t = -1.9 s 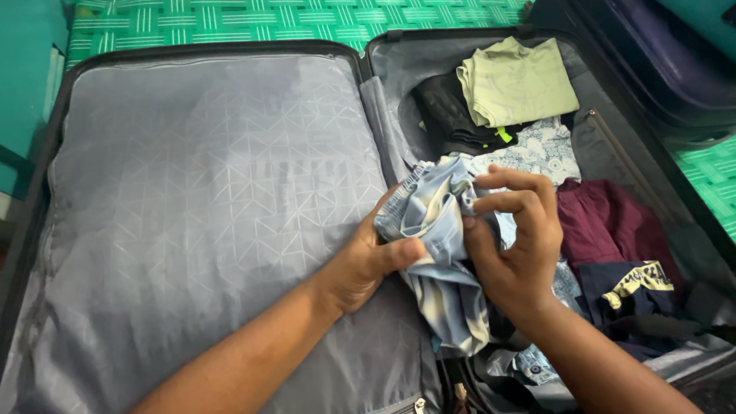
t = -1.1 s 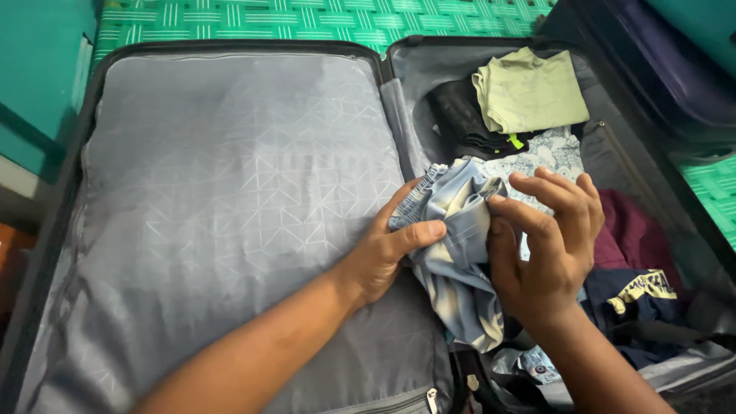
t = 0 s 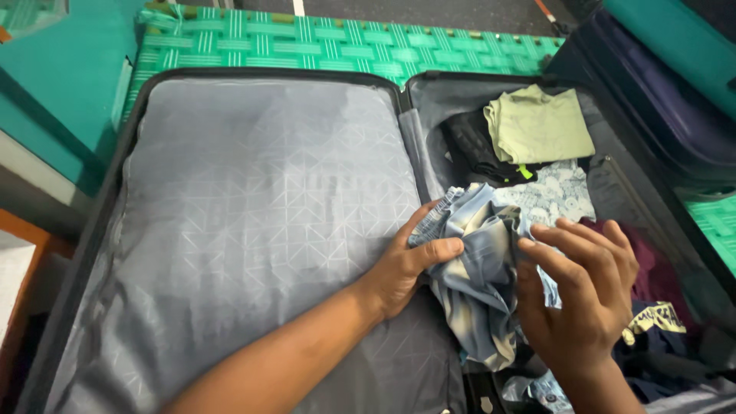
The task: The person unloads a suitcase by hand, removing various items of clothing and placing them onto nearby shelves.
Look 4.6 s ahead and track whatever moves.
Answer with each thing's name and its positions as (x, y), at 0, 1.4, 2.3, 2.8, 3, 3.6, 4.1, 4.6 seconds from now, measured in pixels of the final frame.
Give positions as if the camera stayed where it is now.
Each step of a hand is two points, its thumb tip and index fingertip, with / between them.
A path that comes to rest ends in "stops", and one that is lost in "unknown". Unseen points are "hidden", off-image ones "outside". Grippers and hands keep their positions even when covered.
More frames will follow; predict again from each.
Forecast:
blue and cream tie-dye shorts: (481, 267) (370, 361) outside outside outside hidden hidden hidden
left hand: (455, 244)/(459, 202) outside/(342, 321) outside outside outside outside outside outside
right hand: (524, 253)/(529, 244) (385, 360)/(400, 281) outside outside outside outside outside outside

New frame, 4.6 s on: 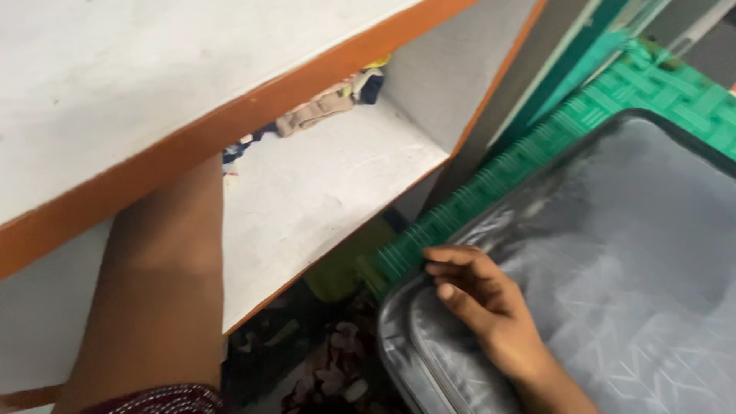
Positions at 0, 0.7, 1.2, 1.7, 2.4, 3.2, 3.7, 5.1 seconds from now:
left hand: (216, 81)/(202, 71) (473, 149)/(481, 52) outside outside outside outside outside outside
right hand: (442, 289)/(434, 258) (496, 284)/(505, 256) outside outside outside outside outside outside

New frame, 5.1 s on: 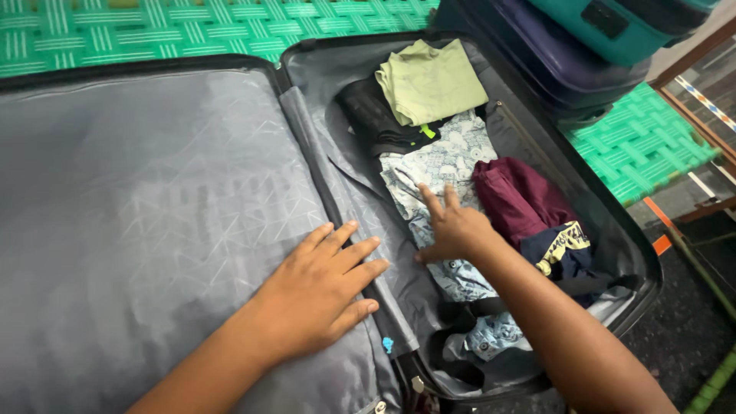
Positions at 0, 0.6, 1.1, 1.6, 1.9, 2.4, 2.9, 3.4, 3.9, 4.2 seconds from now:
light blue printed button shirt: (462, 274) (469, 249) (424, 186) (332, 270) (284, 268) (280, 268) (271, 274) (309, 273) (300, 295) (271, 316)
left hand: (372, 309)/(382, 264) (371, 313)/(382, 267) (335, 254)/(351, 198) (301, 261)/(317, 183) (216, 254)/(259, 174) (248, 255)/(247, 170) (216, 243)/(239, 204) (314, 240)/(281, 169) (304, 246)/(274, 174) (288, 247)/(269, 177)
right hand: (421, 264)/(423, 182) (448, 220)/(439, 172) (475, 198)/(487, 176) (353, 374)/(343, 374) (374, 369)/(359, 329) (383, 237)/(383, 180) (384, 222)/(388, 191) (391, 215)/(390, 153) (372, 359)/(370, 283) (349, 353)/(296, 293)

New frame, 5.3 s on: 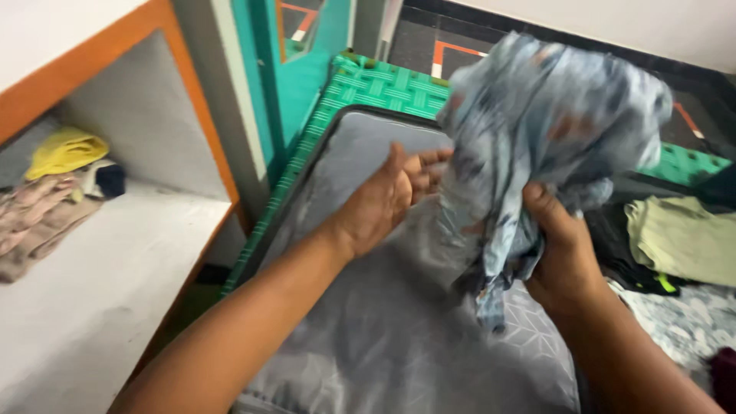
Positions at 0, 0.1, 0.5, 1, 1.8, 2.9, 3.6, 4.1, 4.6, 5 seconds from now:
light blue printed button shirt: (535, 144) (449, 206) (404, 234) (402, 224) (377, 204) (80, 207) (66, 182) (54, 163) (54, 163) hidden
left hand: (397, 137)/(459, 148) (372, 181)/(433, 196) (394, 236)/(395, 197) (398, 240)/(353, 180) (370, 265)/(309, 165) outside outside outside (282, 200)/(239, 114) (521, 304)/(562, 217)
right hand: (523, 204)/(506, 183) (501, 183)/(455, 191) (428, 210)/(409, 208) (400, 259)/(447, 193) (370, 329)/(401, 223) (244, 378)/(221, 292) (263, 323)/(250, 283) (258, 347)/(243, 265) (353, 376)/(324, 303) (571, 380)/(564, 295)

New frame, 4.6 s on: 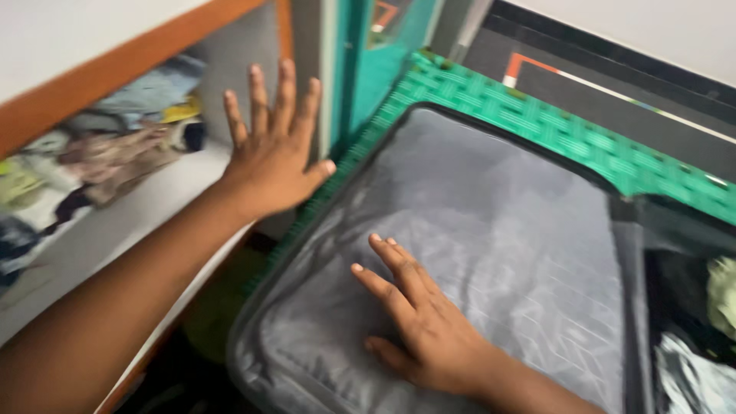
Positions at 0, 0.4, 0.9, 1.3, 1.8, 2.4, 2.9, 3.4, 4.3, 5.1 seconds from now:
white shirt with blue circle pattern: (696, 377) (696, 377) (696, 377) (696, 377) (724, 370) (715, 369) (725, 370) outside (592, 359) (565, 371)
left hand: (332, 168)/(309, 80) (549, 310)/(612, 228) (652, 398)/outside (636, 385)/(703, 323) (628, 386)/(694, 325) (625, 383)/(695, 325) (631, 385)/(694, 322) (645, 389)/(681, 297) (635, 356)/(673, 293) (620, 323)/(687, 322)
right hand: (370, 340)/(357, 265) (590, 396)/(598, 308) outside outside/(735, 361) outside/(729, 367) outside/(713, 360) outside outside (716, 413)/outside (712, 391)/(705, 342)

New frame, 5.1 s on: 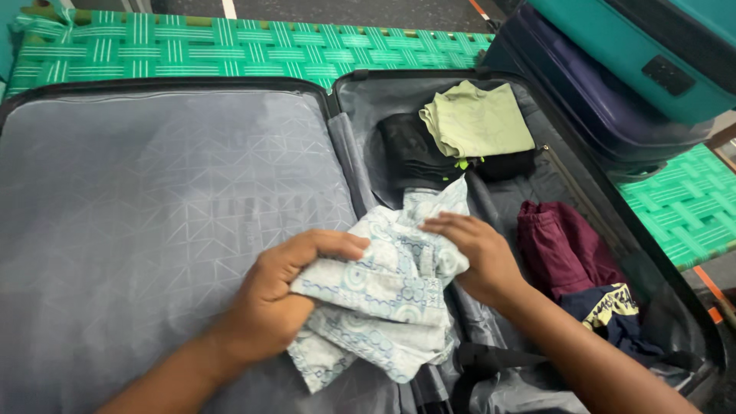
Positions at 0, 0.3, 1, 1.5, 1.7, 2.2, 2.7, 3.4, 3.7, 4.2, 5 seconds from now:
white shirt with blue circle pattern: (382, 293) (371, 299) (365, 291) (505, 211) (522, 220) (297, 250) (296, 265) (300, 252) (254, 261) (281, 256) (280, 246)
left hand: (318, 294)/(360, 261) (289, 267)/(313, 250) (281, 248)/(302, 234) (365, 311)/(359, 229) (383, 355)/(383, 235) (254, 256)/(329, 203) (210, 218)/(251, 161) (238, 248)/(234, 134) (215, 211)/(152, 95) (300, 265)/(278, 181) (287, 246)/(263, 167)
right hand: (452, 260)/(430, 225) (453, 291)/(440, 250) (419, 295)/(408, 239) (516, 239)/(546, 176) (568, 221)/(619, 154) (304, 272)/(309, 193) (365, 345)/(347, 245) (373, 266)/(347, 233) (352, 340)/(325, 254) (331, 341)/(317, 247) (348, 296)/(321, 236)

